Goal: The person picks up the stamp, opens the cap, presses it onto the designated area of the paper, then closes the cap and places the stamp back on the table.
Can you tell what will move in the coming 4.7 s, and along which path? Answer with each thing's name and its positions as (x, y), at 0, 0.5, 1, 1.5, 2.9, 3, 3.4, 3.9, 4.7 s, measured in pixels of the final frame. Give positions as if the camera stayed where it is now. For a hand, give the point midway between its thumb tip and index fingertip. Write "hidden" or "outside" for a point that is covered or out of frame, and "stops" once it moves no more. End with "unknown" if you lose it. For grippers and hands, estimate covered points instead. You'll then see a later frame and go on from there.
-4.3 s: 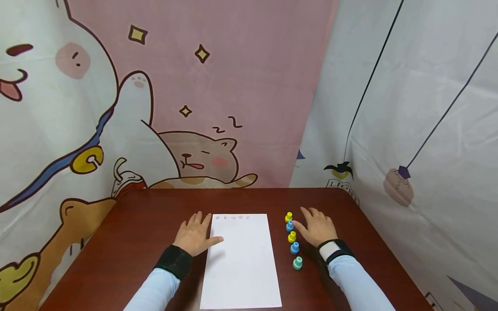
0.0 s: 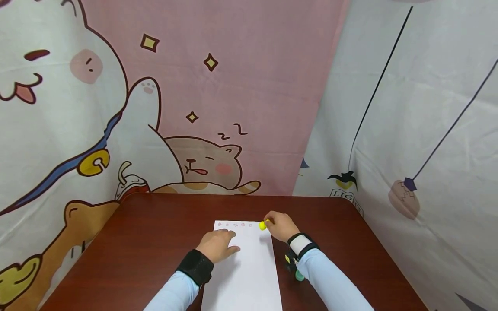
yellow stamp: (264, 225) (250, 229) (244, 232) (242, 231) (259, 217) (259, 217) (257, 222) (256, 225) hidden
yellow stamp cap: (262, 226) (247, 231) (241, 233) (239, 234) (231, 233) stops
left hand: (238, 245) (243, 237) (245, 236) (244, 237) (235, 236) stops
right hand: (268, 223) (254, 228) (248, 231) (244, 232) (262, 217) (262, 217) (262, 222) stops

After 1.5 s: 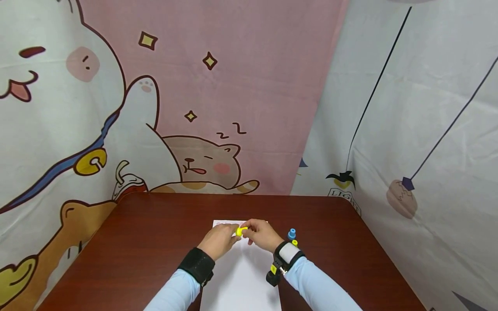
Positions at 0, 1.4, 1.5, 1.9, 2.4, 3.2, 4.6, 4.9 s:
yellow stamp: (241, 231) (258, 216) (258, 216) (256, 221) (255, 224) hidden (258, 218) (259, 216)
left hand: (243, 236) (234, 236) stops
right hand: (243, 232) (260, 217) (261, 217) (261, 222) (260, 223) (259, 222) (263, 219) (262, 217)

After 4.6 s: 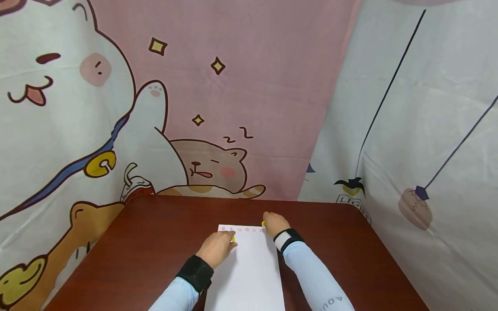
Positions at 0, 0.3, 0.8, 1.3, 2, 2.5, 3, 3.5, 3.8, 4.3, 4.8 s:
yellow stamp: (264, 224) (265, 221) (263, 222) (253, 228) (243, 233) (244, 234) (243, 234) (259, 223) (278, 217) (321, 222) (338, 234)
yellow stamp cap: (233, 238) (234, 238) (237, 239) (238, 238) (239, 236) (240, 236) (239, 236) (255, 224) (275, 219) (320, 224) (337, 236)
left hand: (237, 243) (238, 241) (241, 244) (242, 242) (243, 243) (246, 240) (246, 241) (235, 247) (229, 255) (225, 256) (222, 259)
right hand: (269, 224) (268, 222) (265, 224) (255, 230) (245, 236) (245, 236) (244, 236) (261, 223) (281, 217) (327, 222) (344, 234)

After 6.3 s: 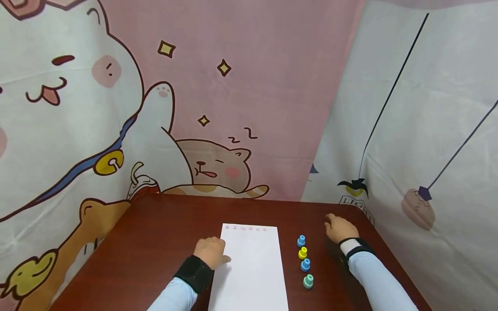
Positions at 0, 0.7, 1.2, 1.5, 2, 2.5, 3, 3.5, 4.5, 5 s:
blue stamp: (301, 240) (301, 240) (299, 241) (299, 241) (294, 238) (284, 233) (274, 235) (261, 239) (251, 243) (250, 242)
blue stamp cap: (301, 244) (301, 244) (299, 244) (298, 245) (292, 239) (282, 235) (271, 237) (258, 240) (248, 243) (246, 242)
left hand: (227, 258) (228, 258) (228, 258) (229, 258) (232, 256) (237, 251) (241, 246) (248, 244) (251, 251) (249, 250)
right hand: (331, 222) (301, 233) (302, 241) (301, 241) (296, 237) (288, 233) (277, 235) (263, 239) (251, 243) (251, 243)

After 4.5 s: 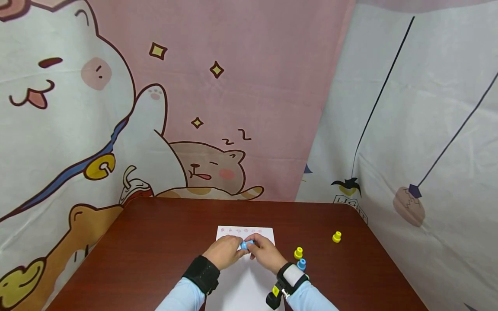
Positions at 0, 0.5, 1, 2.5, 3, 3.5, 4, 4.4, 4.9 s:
blue stamp: (247, 244) (245, 243) (249, 238) (269, 223) (267, 228) hidden hidden hidden hidden
blue stamp cap: (244, 245) (242, 244) (237, 245) stops
left hand: (247, 253) (245, 251) (242, 249) (241, 249) (240, 250) stops
right hand: (247, 245) (247, 245) (252, 238) (271, 223) (271, 228) stops

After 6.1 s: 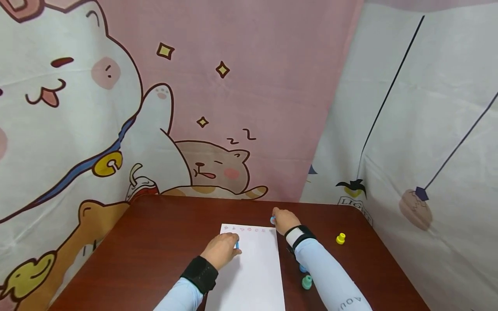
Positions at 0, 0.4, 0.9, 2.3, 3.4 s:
blue stamp: (272, 219) (269, 220) (260, 226) (245, 238) (244, 240)
left hand: (241, 250) (242, 250) (242, 248) (248, 245) (249, 243)
right hand: (275, 220) (270, 221) (261, 227) (247, 239) (246, 241)

